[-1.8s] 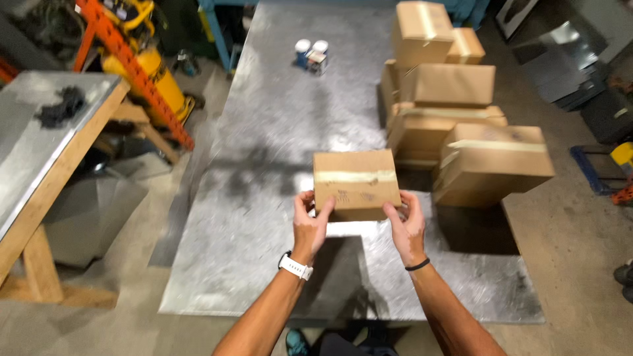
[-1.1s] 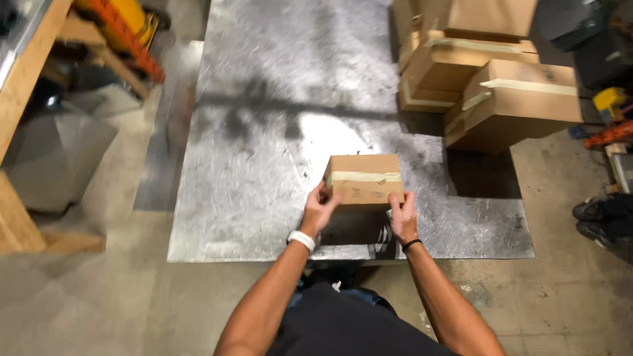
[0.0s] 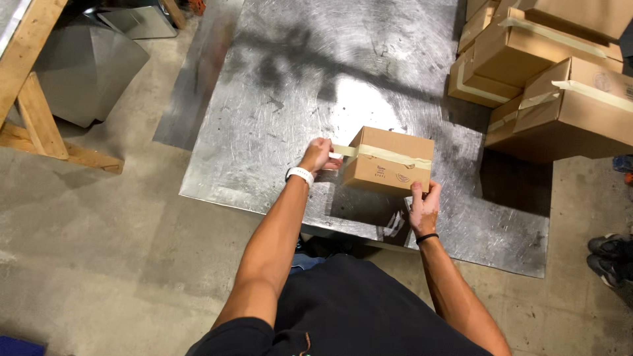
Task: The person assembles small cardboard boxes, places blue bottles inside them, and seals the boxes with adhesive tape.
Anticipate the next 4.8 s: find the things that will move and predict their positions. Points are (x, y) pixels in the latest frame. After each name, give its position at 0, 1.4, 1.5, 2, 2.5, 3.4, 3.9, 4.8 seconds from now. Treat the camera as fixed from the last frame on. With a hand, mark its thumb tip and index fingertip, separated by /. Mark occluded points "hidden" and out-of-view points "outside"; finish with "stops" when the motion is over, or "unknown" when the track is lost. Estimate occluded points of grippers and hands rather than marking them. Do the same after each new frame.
small cardboard box: (390, 161) (388, 146) (390, 143) (405, 168) (399, 155) stops
strip of masking tape: (381, 154) hidden hidden outside (389, 105) outside (237, 26) (243, 29)
left hand: (331, 144)/(334, 148) (589, 166)/(576, 157) (621, 174)/(610, 166) outside/(630, 48) (380, 40)/(377, 19) outside (238, 36)/(246, 38) (247, 48)/(250, 51)
right hand: (419, 181)/(425, 181) (401, 183)/(416, 180) (401, 185)/(416, 181) (420, 184)/(428, 180) (380, 73)/(395, 35) outside (256, 32)/(265, 38) (254, 32)/(272, 27)

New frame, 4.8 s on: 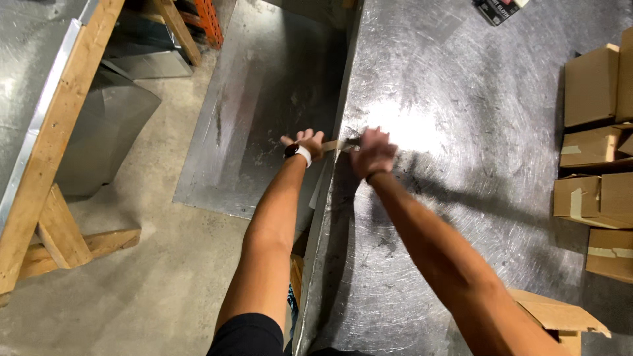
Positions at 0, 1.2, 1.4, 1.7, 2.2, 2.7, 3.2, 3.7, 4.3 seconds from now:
small cardboard box: (559, 324) (559, 324) (559, 324) (542, 342) (523, 328) (537, 336) (528, 327) (552, 335) (542, 338)
black grit cloth package: hidden hidden hidden hidden (510, 326) (510, 326) (510, 326) (487, 306) outside
left hand: (320, 144)/(320, 143) (390, 246)/(366, 227) (508, 318)/(499, 304) (546, 329)/(537, 301) (504, 259)/(492, 249) (513, 321)/(511, 290) outside/(534, 309) outside/(526, 302) outside/(524, 301)
right hand: (346, 146)/(365, 138) outside outside outside outside outside outside/(570, 326) (469, 302)/(471, 284) outside

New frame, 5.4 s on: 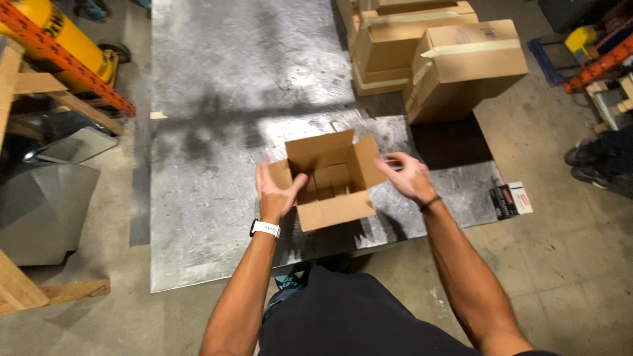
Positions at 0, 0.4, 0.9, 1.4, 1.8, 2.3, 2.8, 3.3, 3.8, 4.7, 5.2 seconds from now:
small cardboard box: (329, 180) (305, 150) (299, 172) (312, 179) (314, 183) (314, 184) (308, 185) (308, 201) (310, 204) (310, 197) (310, 197)
strip of masking tape: hidden hidden (301, 170) (311, 163) (317, 166) (321, 165) (331, 161) (290, 136) (242, 177) (239, 146) (168, 146)
left hand: (307, 177)/(266, 159) (219, 135)/(260, 137) (248, 165)/(259, 158) (267, 177)/(268, 176) (303, 185)/(290, 155) (322, 187)/(300, 162) (330, 178)/(314, 157) (330, 187)/(264, 150) (312, 204)/(257, 197) (234, 139)/(246, 155) (137, 162)/(143, 166)
right hand: (375, 162)/(386, 157) (352, 135)/(351, 127) (334, 161)/(330, 157) (345, 156)/(346, 157) (346, 170)/(349, 172) (343, 165)/(343, 173) (352, 160)/(349, 165) (294, 108)/(298, 117) (189, 131)/(191, 134) (238, 138)/(247, 133) (169, 127)/(177, 127)

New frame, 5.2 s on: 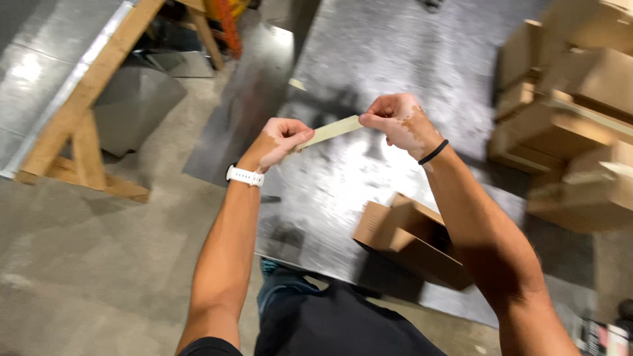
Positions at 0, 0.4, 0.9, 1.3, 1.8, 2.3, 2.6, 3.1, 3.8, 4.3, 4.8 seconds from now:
small cardboard box: (415, 240) (415, 240) (415, 240) (415, 240) (415, 240) (415, 240) (415, 240) (435, 244) (477, 225) (411, 229) (406, 242)
strip of masking tape: (331, 130) (283, 96) (297, 104) (297, 109) (286, 97) (296, 97) stops
left hand: (312, 135)/(313, 140) (263, 83)/(263, 88) (279, 93)/(280, 99) (282, 102)/(282, 108) (264, 130)/(255, 117) (226, 169)/(213, 170) (369, 208)/(369, 205) (430, 265)/(428, 230) (452, 260)/(453, 208) (444, 313)/(444, 282) (416, 210)/(406, 183)
right hand: (361, 120)/(366, 122) (296, 96)/(307, 100) (302, 97)/(310, 102) (297, 102)/(309, 108) (263, 111)/(279, 94) (374, 159)/(411, 145) (476, 273)/(484, 280) (437, 281)/(452, 263) (522, 237)/(530, 228) (455, 244)/(466, 226) (464, 230)/(449, 230)

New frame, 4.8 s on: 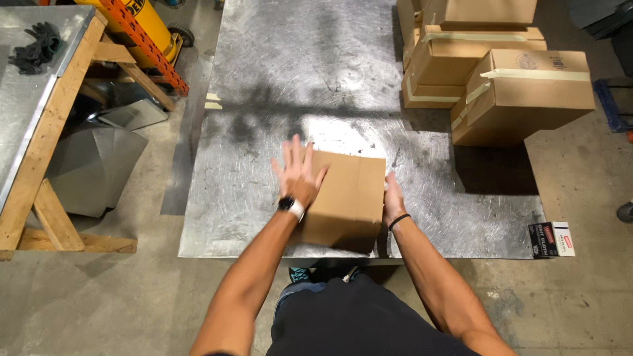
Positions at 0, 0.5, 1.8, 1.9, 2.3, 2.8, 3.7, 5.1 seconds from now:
small cardboard box: (341, 200) (335, 195) (286, 118) (290, 97) (271, 62) (258, 43) stops
cardboard box with round stamp: (529, 87) (529, 87) (529, 87) (529, 87) (529, 87) (529, 87) (524, 95) (344, 178)
strip of masking tape: (536, 74) (536, 74) (536, 74) (536, 74) (536, 74) (536, 74) (533, 80) (344, 175)
left hand: (326, 164)/(309, 144) (346, 183)/(332, 162) (243, 132)/(246, 132) (253, 130)/(253, 128) (253, 84)/(248, 88) (248, 72)/(215, 50) (522, 91)/(477, 88) (306, 177)/(298, 180)
right hand: (390, 172)/(385, 179) (348, 236)/(363, 210) (315, 154)/(320, 148) (311, 133)/(318, 127) (336, 122)/(349, 120) (426, 201)/(428, 203) (583, 102)/(588, 96) (354, 205)/(369, 182)

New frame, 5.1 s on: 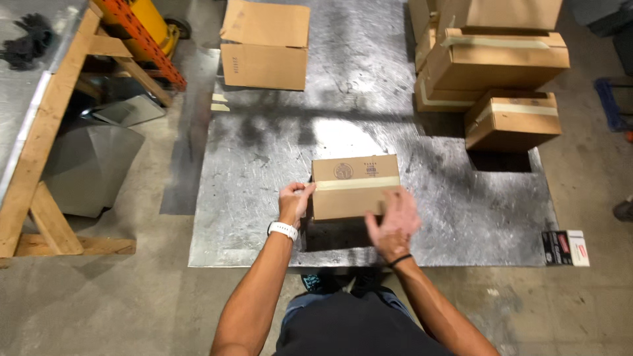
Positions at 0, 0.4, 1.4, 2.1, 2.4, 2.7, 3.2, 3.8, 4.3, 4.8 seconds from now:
cardboard box with round stamp: (356, 187) (362, 184) (354, 184) (360, 189) (360, 189) (360, 189) (360, 189) (360, 189) (360, 189) (353, 173)
strip of masking tape: (356, 183) (369, 182) (497, 168) (399, 172) (282, 126) (191, 106) (205, 120) (215, 117) stops
left hand: (317, 185)/(308, 188) (342, 176)/(337, 181) (383, 202)/(365, 173) (401, 143)/(406, 165) (282, 130)/(285, 138) (197, 113)/(197, 117) (204, 119)/(206, 121) (211, 127)/(212, 130) (239, 149)/(226, 135) (333, 140)/(324, 145)
right hand: (367, 215)/(384, 193) (331, 212)/(339, 201) (502, 159)/(503, 169) (396, 159)/(409, 143) (294, 136)/(296, 120) (209, 98)/(217, 105) (222, 118)/(228, 122) (222, 121)/(240, 122) (269, 178)/(278, 193) (373, 198)/(384, 200)

